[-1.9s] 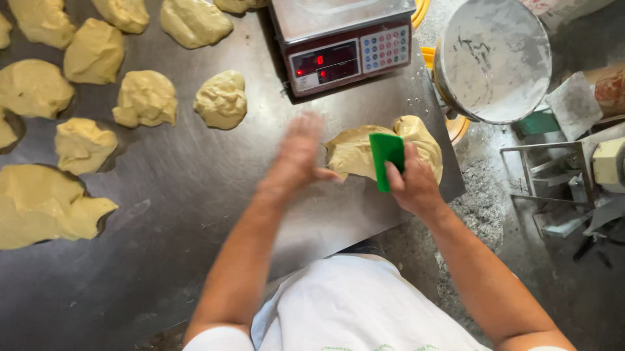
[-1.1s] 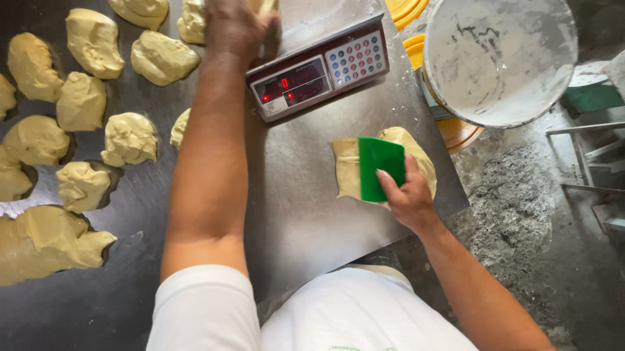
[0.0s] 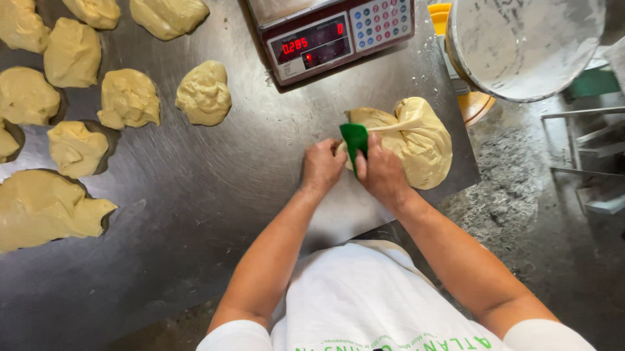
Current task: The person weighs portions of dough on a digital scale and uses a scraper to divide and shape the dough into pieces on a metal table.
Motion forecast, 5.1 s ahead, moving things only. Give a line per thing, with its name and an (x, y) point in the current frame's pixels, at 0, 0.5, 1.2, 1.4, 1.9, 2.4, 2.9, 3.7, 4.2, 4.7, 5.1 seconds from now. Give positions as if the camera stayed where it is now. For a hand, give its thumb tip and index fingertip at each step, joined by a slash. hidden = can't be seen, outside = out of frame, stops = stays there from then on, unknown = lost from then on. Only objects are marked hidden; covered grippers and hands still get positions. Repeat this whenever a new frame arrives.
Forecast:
green plastic dough scraper: (355, 144) (379, 170) (401, 168) (384, 150) (389, 127) (371, 146) (463, 143) (428, 149) (437, 110) (513, 149) (501, 141)
bulk lump of yellow dough: (408, 142) (408, 142) (408, 142) (408, 142) (408, 142) (408, 142) (408, 142) (408, 142) (408, 142) (462, 140) (425, 138)
yellow dough portion: outside outside outside outside outside (176, 83) (188, 163) stops
yellow dough portion: hidden hidden hidden hidden hidden hidden hidden (380, 148) (341, 15) outside outside
left hand: (346, 145)/(342, 142) outside (370, 145)/(362, 135) (357, 131)/(355, 126) outside (143, 64)/(162, 66) (270, 133)/(209, 105) (393, 171)/(380, 116) (351, 7)/outside (471, 147)/(456, 99) (375, 154)/(359, 133)
right hand: (357, 155)/(367, 137) (383, 176)/(384, 157) (398, 169)/(405, 156) (379, 152)/(389, 143) (387, 128)/(395, 114) (372, 150)/(375, 144) (456, 145)/(465, 132) (429, 153)/(442, 133) (438, 112)/(445, 101) (513, 149)/(519, 132) (510, 141)/(514, 140)

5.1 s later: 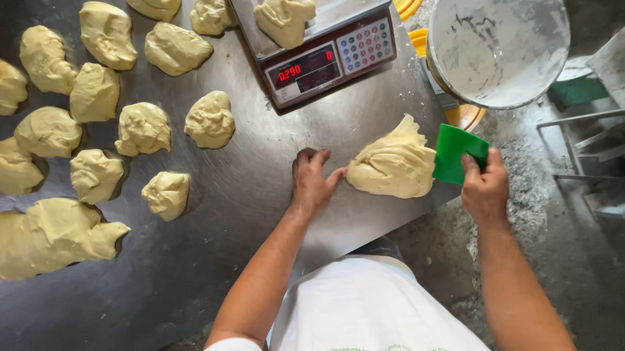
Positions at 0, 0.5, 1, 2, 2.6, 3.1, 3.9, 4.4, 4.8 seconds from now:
green plastic dough scraper: (459, 155) (359, 166) (384, 164) (385, 171) (324, 17) outside (294, 56) (425, 149) (449, 150)
bulk lump of yellow dough: (394, 164) (394, 164) (394, 164) (394, 164) (394, 164) (394, 164) (394, 164) (394, 134) (405, 129)
yellow dough portion: (284, 20) (284, 20) (284, 20) (284, 20) (285, 2) (289, 2) outside stops
left hand: (344, 169)/(330, 150) (339, 163)/(338, 156) (296, 35)/(301, 37) (338, 143)/(332, 130) (285, 19)/(272, 13) (270, 40)/(271, 42) (291, 71)/(284, 78) (392, 195)/(392, 147) (327, 36)/outside
right hand: (466, 155)/(470, 153) (361, 174)/(373, 154) (384, 164)/(387, 152) (384, 174)/(390, 161) (329, 24)/(336, 3) outside (302, 60)/(304, 47) (432, 141)/(429, 136) (460, 145)/(458, 141)

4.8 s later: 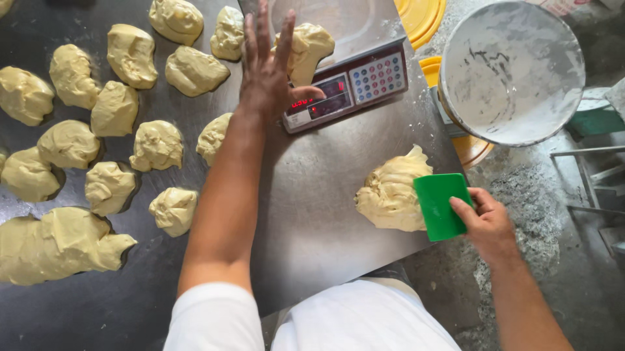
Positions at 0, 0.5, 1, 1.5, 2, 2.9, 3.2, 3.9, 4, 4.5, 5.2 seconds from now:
green plastic dough scraper: (444, 206) (427, 183) (272, 225) (330, 177) (435, 216) (399, 222) (397, 195) (437, 205) (431, 206) (404, 201) (459, 199)
yellow dough portion: (307, 49) (318, 81) (271, 203) (203, 231) (224, 203) stops
yellow dough portion: hidden hidden hidden hidden hidden (370, 213) (345, 149) (320, 19) (320, 19) (320, 19) (288, 188)
left hand: (320, 99)/(289, 12) (323, 97)/(292, 63) (248, 185)/(256, 176) (197, 209)/(208, 195) (293, 192)/(244, 155) (374, 233)/(363, 179) (340, 154)/(338, 135) (399, 217)/(391, 195) (394, 207)/(387, 188) (356, 104)/(318, 65) (298, 193)/(277, 165)
right hand: (456, 202)/(454, 196) (443, 182)/(439, 178) (280, 213)/(269, 210) (337, 168)/(336, 167) (436, 218)/(450, 212) (398, 221)/(409, 207) (397, 197)/(402, 189) (432, 209)/(441, 204) (427, 211)/(437, 205) (400, 210)/(407, 204) (453, 208)/(464, 196)

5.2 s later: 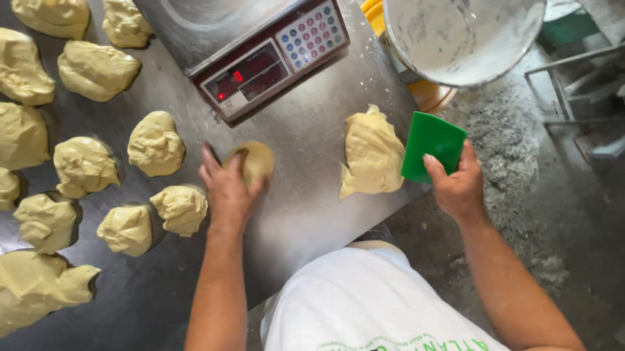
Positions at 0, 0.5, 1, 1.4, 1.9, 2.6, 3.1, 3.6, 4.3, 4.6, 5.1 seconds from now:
green plastic dough scraper: (433, 148) (446, 179) (404, 176) (348, 144) (381, 160) (379, 189) (335, 157) (380, 175) (370, 182) (344, 158) (364, 146)
bulk lump of yellow dough: (373, 153) (402, 164) (368, 173) (360, 160) stops
yellow dough portion: (251, 164) (260, 148) stops
yellow dough portion: hidden hidden hidden (336, 160) (226, 6) hidden hidden outside outside outside outside
left hand: (264, 167)/(235, 141) (416, 149)/(404, 114) (354, 191)/(340, 137) (339, 170)/(335, 142) (266, 17)/(223, 4) (347, 176)/(343, 163) (317, 157)/(316, 151) unknown
right hand: (427, 159)/(438, 144) (443, 180)/(452, 172) (403, 183)/(415, 171) (345, 160)/(360, 145) (380, 168)/(387, 158) (378, 196)/(391, 185) (338, 166)/(348, 150) (379, 183)/(384, 172) (366, 187)/(377, 178) (347, 167)/(358, 151) (363, 152)/(367, 141)

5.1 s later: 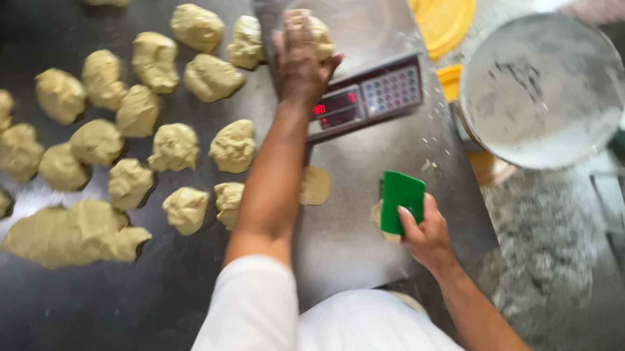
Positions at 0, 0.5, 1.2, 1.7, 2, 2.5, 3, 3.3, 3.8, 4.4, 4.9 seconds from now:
green plastic dough scraper: (402, 204) (386, 201) (348, 228) (452, 220) (434, 199) (410, 200) (482, 235) (485, 242) (430, 191) (272, 10) (434, 110)
bulk lump of yellow dough: (391, 218) (391, 218) (391, 218) (391, 218) (425, 201) (441, 207) (441, 207) (441, 207) (441, 207) (441, 207) (425, 191)
yellow dough portion: (311, 35) (226, 131) (171, 235) (185, 248) stops
yellow dough portion: hidden hidden hidden hidden hidden (394, 194) (340, 15) (340, 15) (340, 15) (318, 14) (329, 9)
left hand: (337, 52)/(302, 15) (180, 112)/(213, 105) (170, 222)/(157, 228) (381, 245)/(391, 174) (407, 225)/(427, 178) (387, 201)/(386, 171) (374, 57)/(309, 4) (424, 221)/(421, 209) (379, 139)/(368, 124) (285, 53)/(283, 50) (429, 229)/(424, 184)
right hand: (401, 209)/(406, 200) (386, 207)/(391, 201) (350, 233)/(353, 222) (450, 226)/(464, 220) (427, 211)/(447, 200) (409, 205)/(426, 192) (477, 238)/(486, 234) (483, 247)/(491, 243) (428, 198)/(439, 188) (285, 30)/(287, 6) (439, 119)/(449, 98)

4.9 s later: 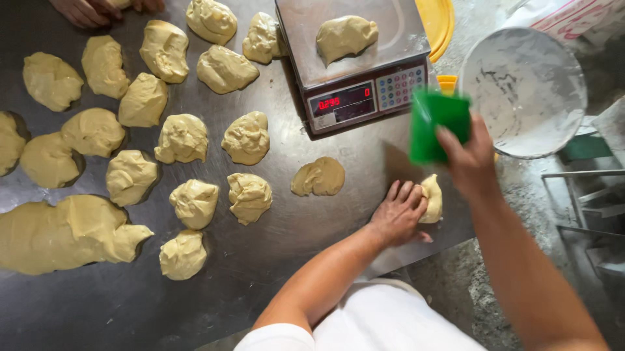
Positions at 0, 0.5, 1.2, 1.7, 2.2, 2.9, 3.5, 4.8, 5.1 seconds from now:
green plastic dough scraper: (438, 127) (507, 223) (350, 187) (496, 248) (482, 155) (464, 193) (373, 184) (226, 226) (398, 211)
bulk lump of yellow dough: (428, 200) (446, 207) (446, 207) (446, 207) (446, 207) (380, 106) outside stops
yellow dough portion: (346, 37) (351, 32) (318, 209) (74, 50) hidden hidden hidden hidden hidden
long slab of yellow dough: (66, 234) (66, 234) (66, 234) (66, 234) (66, 234) (66, 234) (66, 234) (169, 248) (313, 234)
left hand: (432, 235)/(426, 194) (371, 45)/(345, 6) (312, 181)/(331, 166) (155, 109)/(134, 85) (449, 232)/(424, 176) (374, 121)/(355, 105) (148, 171)/(96, 173) (143, 267)/(144, 246) (293, 252)/(296, 223)
right hand: (444, 135)/(451, 117) (510, 228)/(513, 226) (366, 187)/(354, 178) (501, 243)/(498, 239) (488, 155)/(494, 142) (473, 193)/(467, 188) (367, 193)/(367, 180) (219, 244)/(210, 222) (389, 233)/(375, 206)

